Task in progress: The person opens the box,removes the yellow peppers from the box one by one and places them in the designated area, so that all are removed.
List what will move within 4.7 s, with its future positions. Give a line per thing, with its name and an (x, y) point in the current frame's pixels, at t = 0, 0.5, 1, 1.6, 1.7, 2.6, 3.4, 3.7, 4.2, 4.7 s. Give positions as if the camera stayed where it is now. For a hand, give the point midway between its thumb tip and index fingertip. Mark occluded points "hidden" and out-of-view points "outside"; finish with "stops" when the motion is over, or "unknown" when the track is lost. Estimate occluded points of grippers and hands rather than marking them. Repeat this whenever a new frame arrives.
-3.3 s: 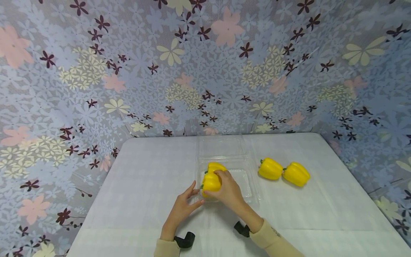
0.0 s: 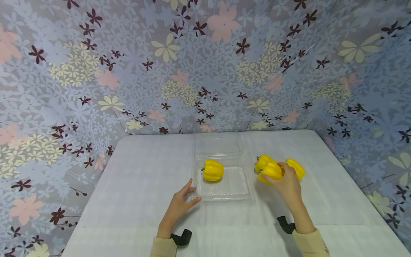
yellow bell pepper: (271, 173) (275, 178) (273, 182) (271, 184) stops
right hand: (275, 168) (278, 172) (276, 176) (274, 181) (275, 181) (276, 176) (270, 162) (261, 158) (246, 159) (238, 162)

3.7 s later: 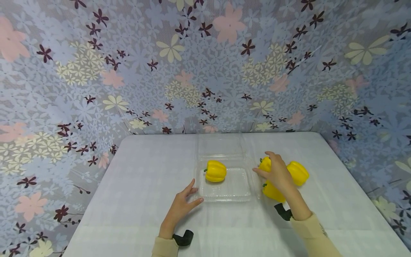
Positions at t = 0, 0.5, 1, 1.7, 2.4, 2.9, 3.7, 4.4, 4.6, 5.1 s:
right hand: (264, 160) (249, 161) (241, 163) (231, 164) (221, 169) (217, 169) (216, 169) (217, 169) (218, 169) (222, 169)

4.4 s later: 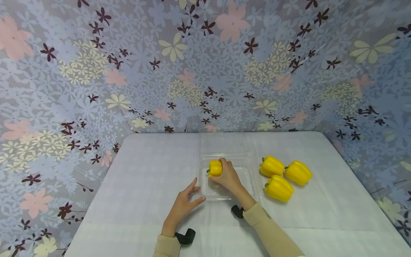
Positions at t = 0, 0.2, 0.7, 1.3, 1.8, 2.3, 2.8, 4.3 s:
yellow bell pepper: (218, 170) (219, 170) (222, 170) (228, 169) (233, 169) (243, 168) (255, 166) (294, 172)
right hand: (219, 168) (220, 168) (224, 168) (230, 167) (236, 167) (245, 165) (257, 164) (296, 170)

